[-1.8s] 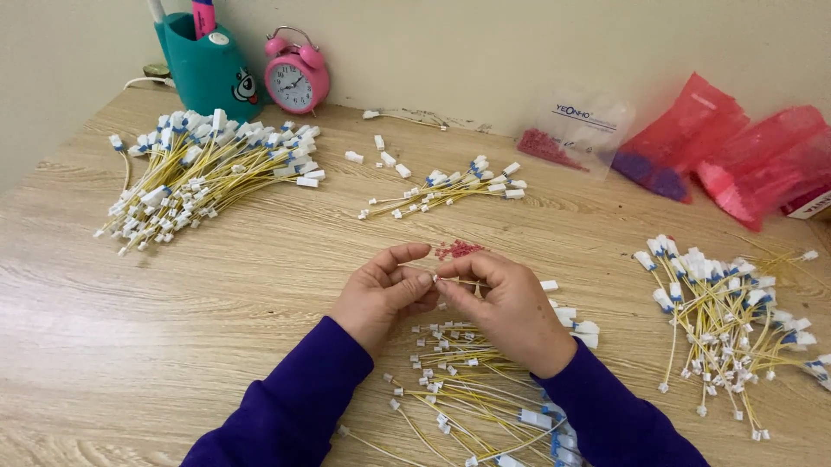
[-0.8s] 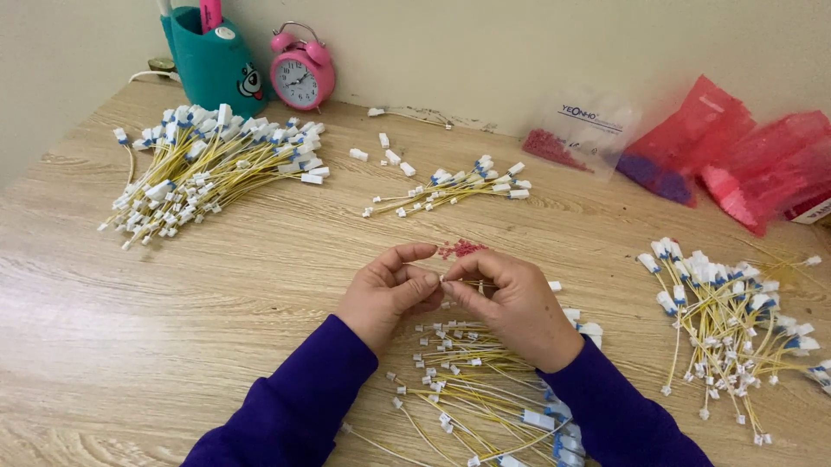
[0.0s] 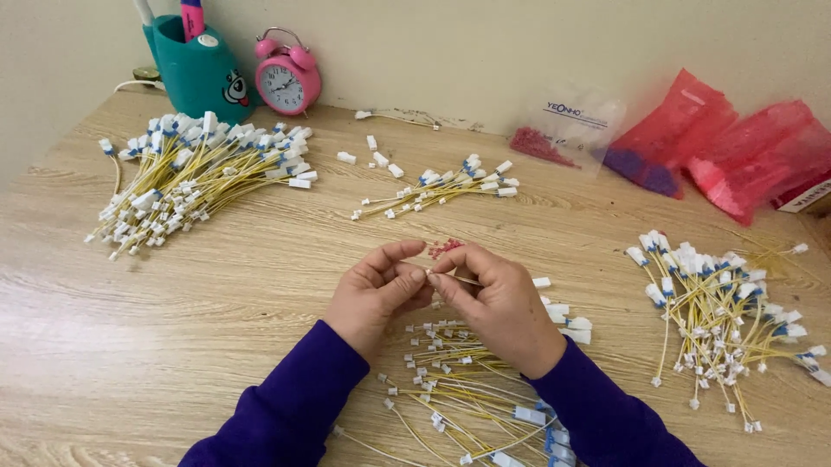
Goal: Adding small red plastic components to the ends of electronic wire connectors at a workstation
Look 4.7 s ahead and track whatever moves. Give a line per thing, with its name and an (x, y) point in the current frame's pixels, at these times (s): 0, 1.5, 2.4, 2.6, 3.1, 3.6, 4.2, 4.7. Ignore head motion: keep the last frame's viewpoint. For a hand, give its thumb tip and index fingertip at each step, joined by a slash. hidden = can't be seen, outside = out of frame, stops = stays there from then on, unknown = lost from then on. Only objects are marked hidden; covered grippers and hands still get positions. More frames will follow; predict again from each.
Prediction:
yellow wire with white connectors: (480, 284) (480, 285) (478, 285) (479, 288) (486, 288) (494, 302) (480, 292) (480, 292)
yellow wire with white connectors: hidden hidden hidden hidden hidden hidden (447, 197) (461, 175)
left hand: (422, 273)/(420, 249) (429, 288)/(430, 282) (423, 280)/(421, 259) (429, 284)/(425, 259) (431, 288)/(430, 258) (441, 297)/(446, 270) (455, 327)/(454, 329) (457, 329)/(456, 282)
right hand: (436, 281)/(431, 276) (436, 283)/(424, 274) (441, 279)/(431, 274) (436, 285)/(426, 286) (444, 289)/(435, 282) (448, 298)/(442, 301) (474, 189)/(478, 190) (487, 177)/(489, 178)

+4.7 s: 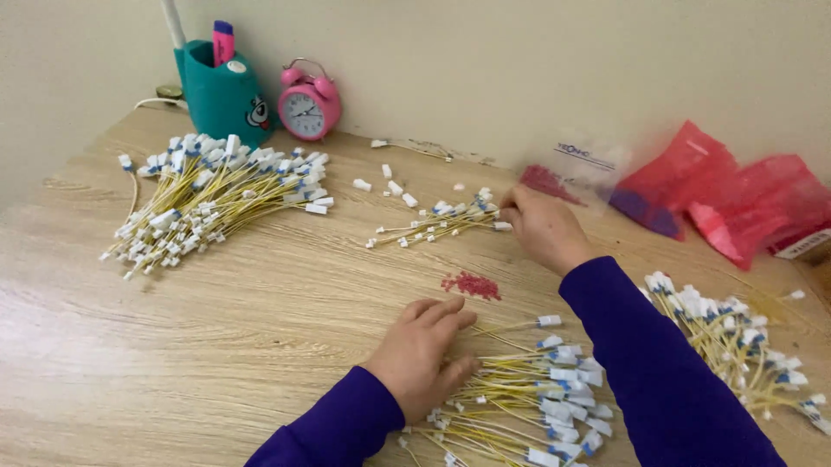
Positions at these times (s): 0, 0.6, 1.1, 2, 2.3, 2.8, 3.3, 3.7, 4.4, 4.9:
yellow wire with white connectors: (478, 208) (496, 334) (494, 330) (500, 341) (502, 343) (503, 345) (503, 346) (505, 347) stops
small red plastic component: hidden hidden hidden hidden hidden hidden (495, 304) (499, 306) (489, 303) (467, 315)
left hand: (475, 365)/(473, 316) (466, 391)/(469, 363) (446, 326)/(450, 310) (447, 335)/(450, 320) (448, 334)/(451, 319) (449, 335)/(452, 322) (447, 337)/(452, 325) (447, 333)/(453, 324) stops
right hand: (503, 211)/(504, 212) (519, 346)/(515, 352) (523, 339)/(516, 337) (521, 303)/(504, 296) (532, 294)/(520, 288) (530, 286)/(519, 274) (532, 293)/(522, 286) (513, 301)/(508, 296) (495, 313)/(495, 308) (476, 320)/(474, 318)

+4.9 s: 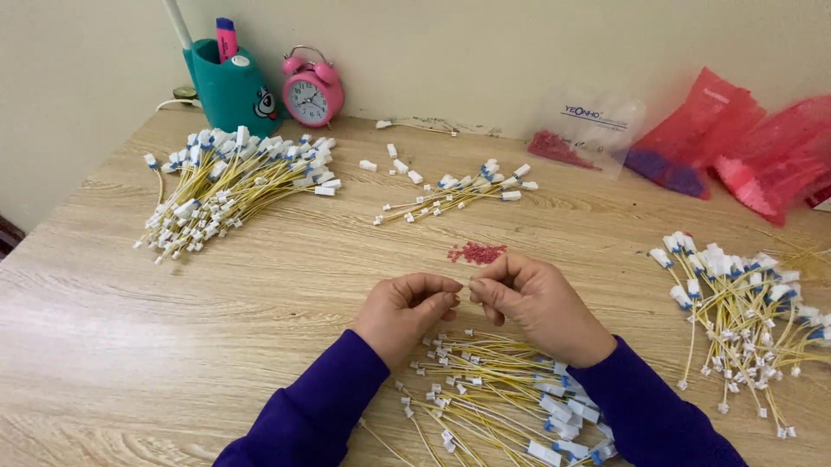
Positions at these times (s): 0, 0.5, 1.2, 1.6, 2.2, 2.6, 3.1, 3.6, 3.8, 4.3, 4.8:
yellow wire with white connectors: (506, 318) (505, 318) (504, 324) (506, 322) (510, 318) (510, 302) (506, 307) (506, 313) (505, 313) (508, 307) (524, 329)
left hand: (451, 299)/(455, 287) (451, 299)/(457, 289) (455, 299)/(461, 296) (456, 297)/(460, 294) (459, 302)/(460, 300) (451, 289)/(456, 281) (450, 295)/(453, 284) (452, 292)/(450, 276) (450, 299)/(447, 275) (447, 299)/(447, 271) (469, 319)/(476, 300)
right hand: (476, 285)/(475, 285) (480, 279)/(475, 277) (465, 293)/(467, 269) (471, 289)/(465, 278) (471, 296)/(455, 292) (475, 285)/(463, 279) (468, 289)/(460, 286) (465, 298)/(459, 295) (463, 300)/(459, 296) (468, 301)/(458, 295) (475, 323)/(468, 322)

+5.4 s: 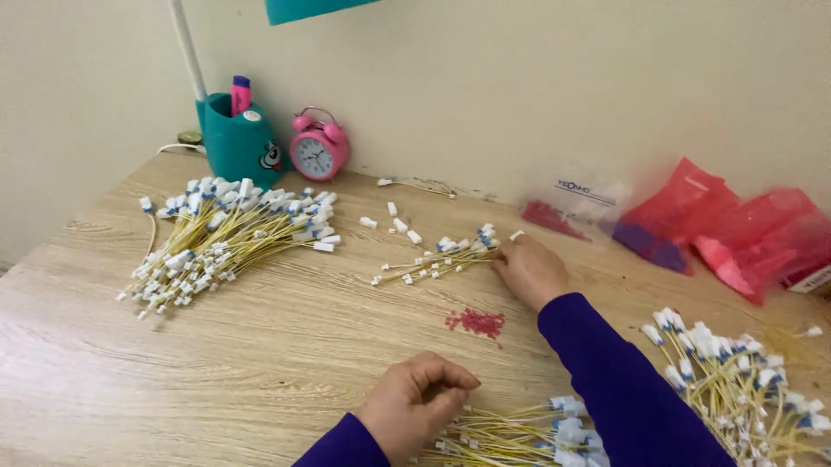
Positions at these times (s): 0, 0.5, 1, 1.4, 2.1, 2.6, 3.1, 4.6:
yellow wire with white connectors: (457, 266) (496, 331) (501, 373) (506, 390) (506, 392) (507, 388) (512, 390) (519, 401)
small red plastic component: (499, 345) (499, 345) (499, 345) (501, 346) (496, 345) (469, 369) (454, 369) hidden
left hand: (462, 394)/(473, 388) (429, 348)/(426, 324) (438, 364)/(443, 347) (447, 369)/(452, 358) (447, 369)/(451, 356) (450, 369)/(454, 358) (453, 373)/(446, 351) (460, 391)/(465, 357)
right hand: (490, 259)/(498, 257) (530, 336)/(535, 335) (536, 388)/(538, 380) (512, 357)/(507, 351) (500, 360)/(499, 347) (476, 381)/(470, 368) (462, 379)/(454, 372) (471, 398)/(460, 398)

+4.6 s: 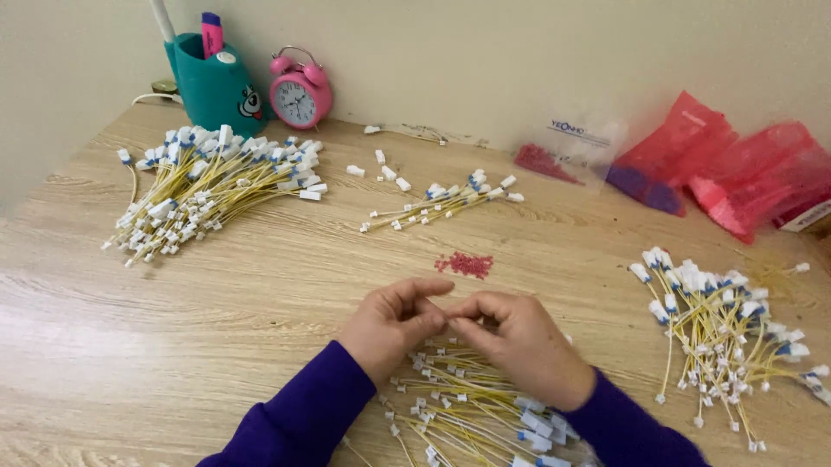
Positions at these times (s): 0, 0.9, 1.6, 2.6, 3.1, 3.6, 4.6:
yellow wire with white connectors: hidden (462, 198) (486, 294) (483, 313) stops
left hand: (444, 320)/(449, 290) (432, 310)/(439, 290) (423, 300)/(433, 286) (429, 302)/(434, 301) (428, 304)/(432, 301) stops
right hand: (452, 324)/(443, 324) (502, 191)/(497, 186) (522, 308)/(517, 303) (501, 277)/(489, 271) (507, 285)/(497, 292) (503, 299)/(496, 294) (500, 293)/(499, 291)

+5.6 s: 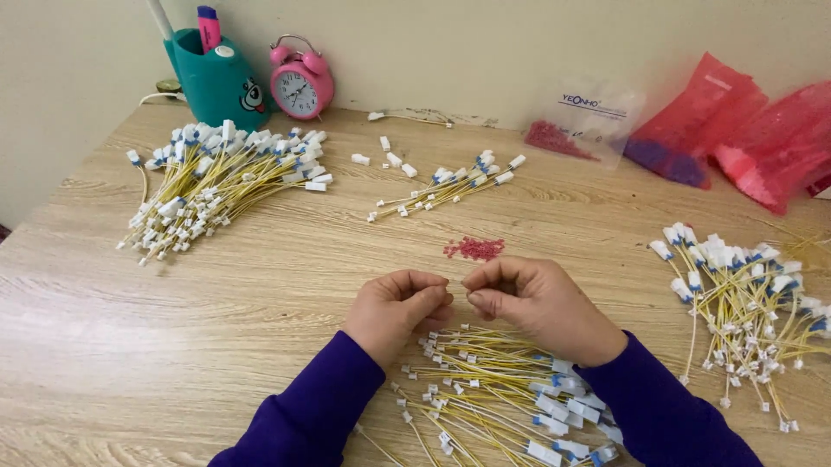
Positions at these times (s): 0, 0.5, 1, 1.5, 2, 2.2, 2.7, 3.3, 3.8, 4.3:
small red plastic component: (466, 292) (455, 288) (451, 292) hidden hidden hidden (449, 294) (449, 297) hidden hidden
left hand: (444, 294)/(446, 288) (446, 293)/(442, 279) (446, 294)/(438, 277) (444, 293)/(437, 274) (441, 294)/(434, 268) (445, 297)/(438, 265) (439, 293)/(433, 260) (443, 296)/(438, 261) stops
right hand: (471, 300)/(465, 286) (461, 290)/(455, 278) (455, 292)/(450, 286) (455, 293)/(450, 292) (460, 299)/(451, 289) (455, 304)/(450, 295) (455, 298)/(448, 289) (455, 301)/(448, 290) (454, 299)/(449, 287) (455, 301)/(446, 295)

